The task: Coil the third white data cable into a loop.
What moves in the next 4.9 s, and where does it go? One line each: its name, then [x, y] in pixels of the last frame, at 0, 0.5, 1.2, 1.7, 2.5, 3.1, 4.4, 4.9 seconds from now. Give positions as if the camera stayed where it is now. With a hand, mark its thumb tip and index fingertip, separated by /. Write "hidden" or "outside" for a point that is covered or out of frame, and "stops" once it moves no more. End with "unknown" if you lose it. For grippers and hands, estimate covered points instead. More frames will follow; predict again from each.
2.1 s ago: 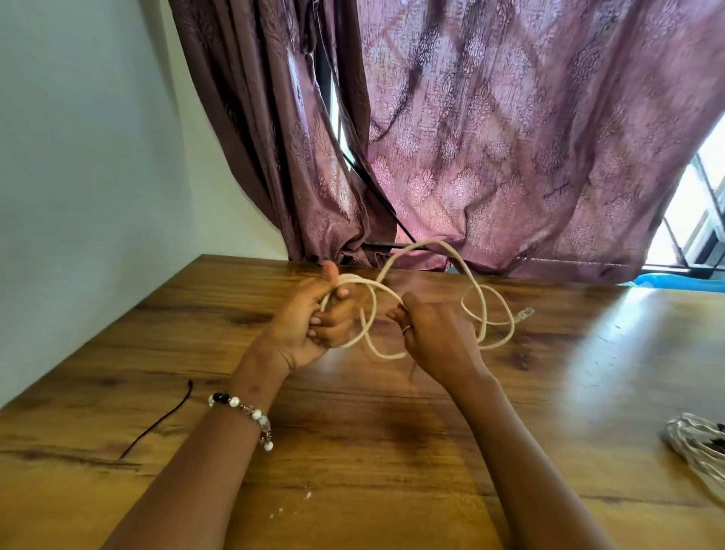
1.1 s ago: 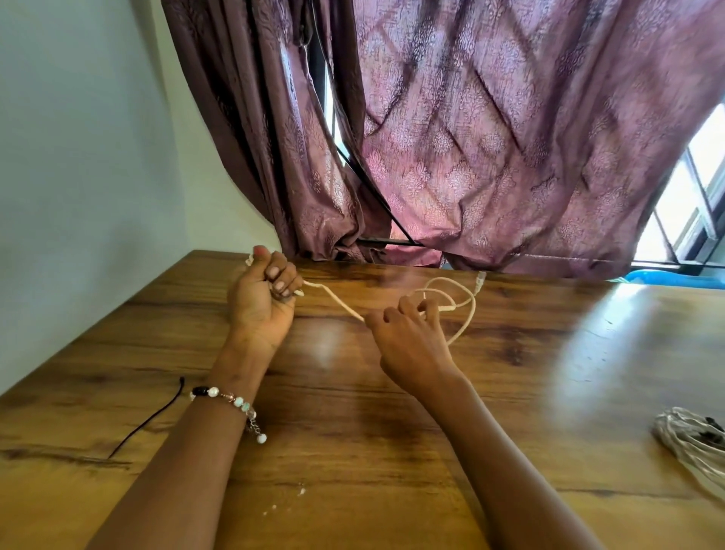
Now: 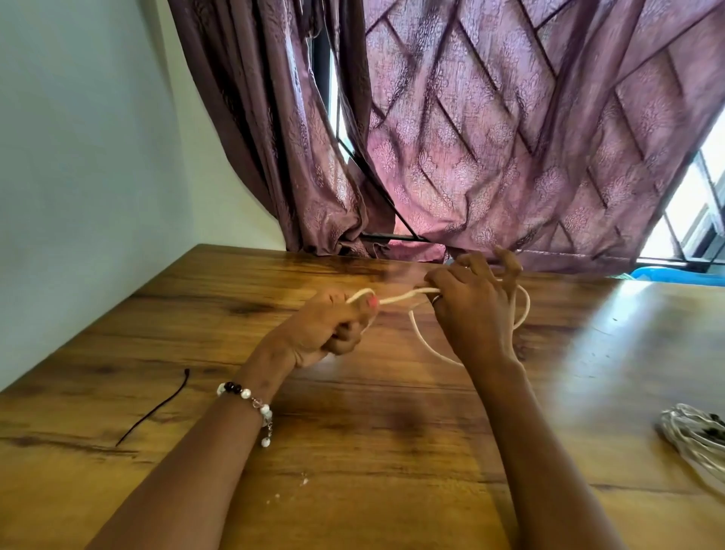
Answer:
white data cable: [397, 298] [378, 263] [364, 233] [358, 259] [341, 324] [347, 312] [365, 291] [321, 279]
left hand: [382, 301]/[362, 323] [324, 247]/[337, 264] [287, 242]/[317, 237] [247, 239]/[255, 242] [344, 269]/[347, 298] [283, 253]/[297, 259] [336, 251]/[350, 277] [247, 235]/[251, 252]
right hand: [430, 282]/[436, 284] [415, 305]/[418, 267] [409, 285]/[402, 272] [424, 313]/[416, 264] [371, 317]/[350, 310] [383, 322]/[366, 308] [407, 318]/[383, 277] [349, 328]/[339, 273]

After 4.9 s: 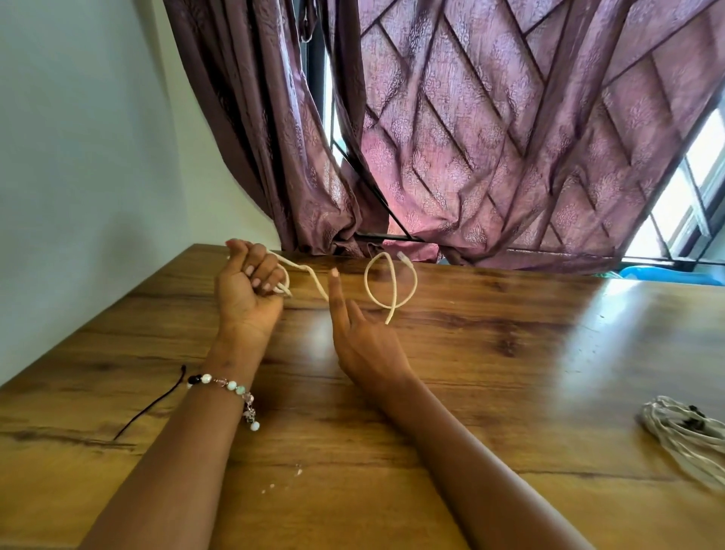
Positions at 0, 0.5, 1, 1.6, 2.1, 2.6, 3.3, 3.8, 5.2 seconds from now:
white data cable: [315, 277] [314, 279] [369, 314] [308, 288] [320, 284] [373, 316] [361, 322] [368, 324] [380, 334]
left hand: [243, 234]/[247, 250] [331, 275]/[327, 262] [364, 281]/[385, 330] [268, 220]/[285, 244] [338, 275]/[343, 298] [357, 278]/[372, 311] [355, 272]/[347, 303] [355, 291]/[366, 305] [366, 286]/[380, 311]
right hand: [343, 324]/[333, 271] [345, 318]/[337, 307] [414, 274]/[408, 287] [345, 339]/[357, 325] [340, 322]/[360, 312] [390, 287]/[387, 283] [366, 302]/[354, 290] [382, 295]/[369, 295] [392, 293]/[382, 303]

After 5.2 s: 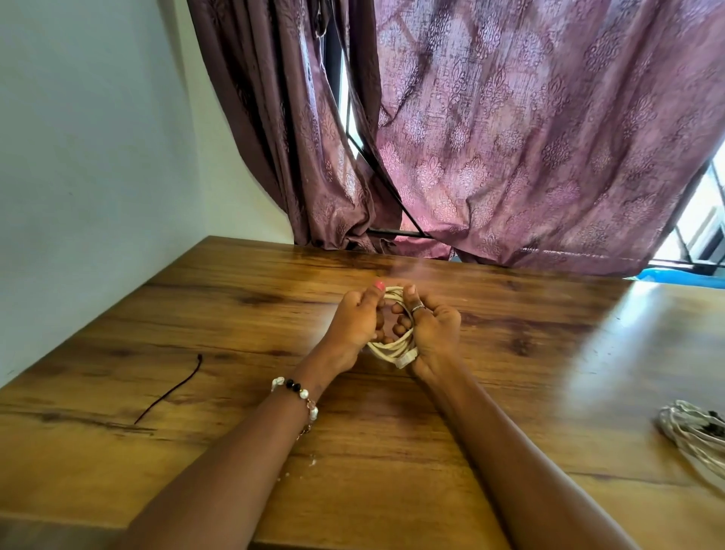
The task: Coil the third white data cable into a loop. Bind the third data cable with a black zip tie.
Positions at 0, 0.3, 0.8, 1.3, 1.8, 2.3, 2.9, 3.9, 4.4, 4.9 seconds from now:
white data cable: [393, 329] [393, 324] [389, 327] [389, 328] [388, 335] [385, 335] [382, 337] [423, 319] [417, 323] [413, 327]
black zip tie: [173, 389] [173, 389] [173, 389] [173, 389] [173, 389] [173, 389] hidden [415, 303] [400, 301] [405, 301]
left hand: [381, 281]/[394, 306] [377, 280]/[388, 303] [378, 283]/[384, 304] [373, 285]/[388, 305] [376, 288]/[392, 306] [309, 303]/[316, 307] [214, 349]/[211, 342] [413, 278]/[418, 270] [398, 270]/[400, 271] [397, 267]/[397, 269]
right hand: [406, 288]/[395, 298] [419, 281]/[406, 298] [411, 277]/[404, 307] [406, 284]/[396, 298] [398, 288]/[395, 306] [403, 290]/[406, 308] [397, 291]/[398, 309] [444, 274]/[435, 289] [429, 279]/[421, 283] [421, 280]/[412, 283]

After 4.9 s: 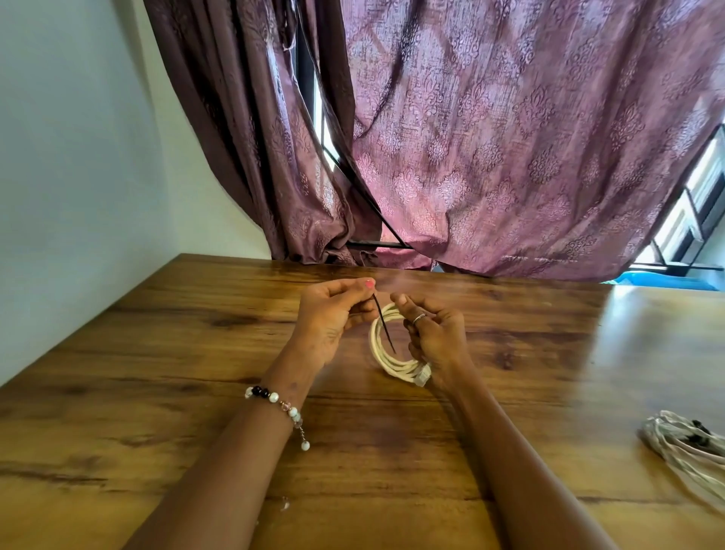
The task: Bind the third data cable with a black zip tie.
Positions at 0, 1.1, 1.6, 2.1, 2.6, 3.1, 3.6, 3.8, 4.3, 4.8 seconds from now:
white data cable: [393, 346] [383, 355] stops
black zip tie: [383, 321] [372, 299] [368, 296] [381, 304] [373, 302] [368, 300] [363, 298] [364, 298] [365, 297] [370, 301]
left hand: [375, 285]/[374, 286] [358, 276]/[359, 271] [354, 273]/[353, 277] [383, 289]/[378, 288] [367, 278]/[364, 282] [355, 276]/[354, 276] [349, 274]/[351, 269] [350, 275]/[351, 268] [350, 272]/[350, 279] [364, 278]/[363, 282]
right hand: [400, 297]/[391, 300] [381, 313]/[372, 312] [383, 309]/[371, 315] [382, 308]/[376, 324] [379, 314]/[369, 320] [379, 314]/[365, 316] [374, 315]/[368, 319] [374, 316]/[367, 320] [380, 309]/[366, 316] [380, 310]/[366, 317]

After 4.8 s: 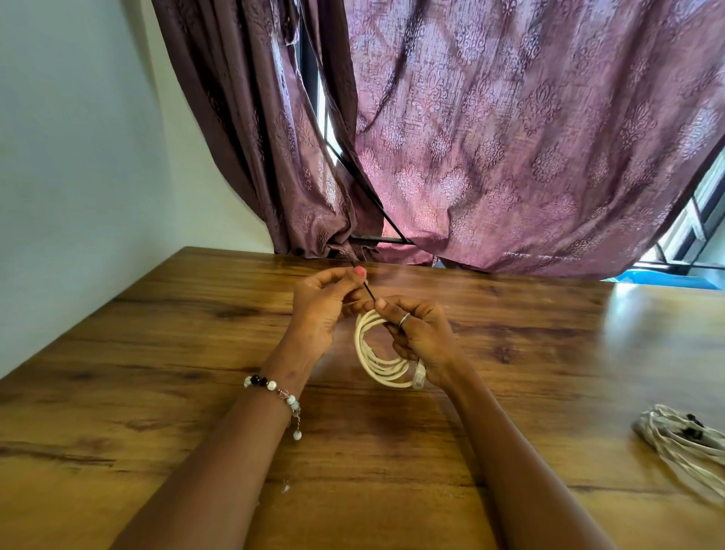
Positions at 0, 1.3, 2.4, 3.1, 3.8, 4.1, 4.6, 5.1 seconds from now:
black zip tie: [370, 293] [369, 326] [374, 288] [384, 295] [389, 291] [390, 298] [391, 304] [389, 308]
left hand: [364, 271]/[364, 274] [367, 312]/[368, 314] [378, 291]/[376, 287] [384, 300]/[386, 287] [385, 292]/[387, 286] [386, 300]/[384, 292] [389, 303]/[392, 298] [387, 309]/[393, 299]
right hand: [380, 303]/[366, 309] [371, 310]/[374, 315] [374, 318]/[371, 312] [393, 300]/[390, 289] [391, 300]/[389, 297] [386, 315]/[389, 316] stops

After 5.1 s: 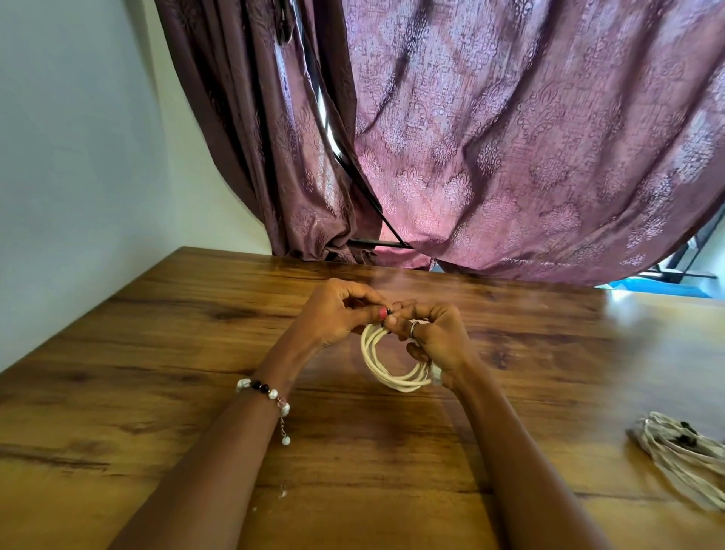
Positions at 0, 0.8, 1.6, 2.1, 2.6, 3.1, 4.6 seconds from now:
black zip tie: [389, 312] [385, 321] [389, 322] [380, 312] [406, 292] [406, 293] [403, 309]
left hand: [386, 313]/[392, 303] [382, 304]/[380, 301] [384, 295]/[387, 297] [374, 286]/[373, 298] [404, 319]/[404, 311] [403, 310]/[403, 307] [400, 324]/[395, 332]
right hand: [385, 320]/[389, 325] [381, 318]/[385, 321] [385, 308]/[383, 313] [382, 324]/[381, 324] [403, 308]/[397, 309] [404, 305]/[396, 310] [418, 300]/[412, 300]

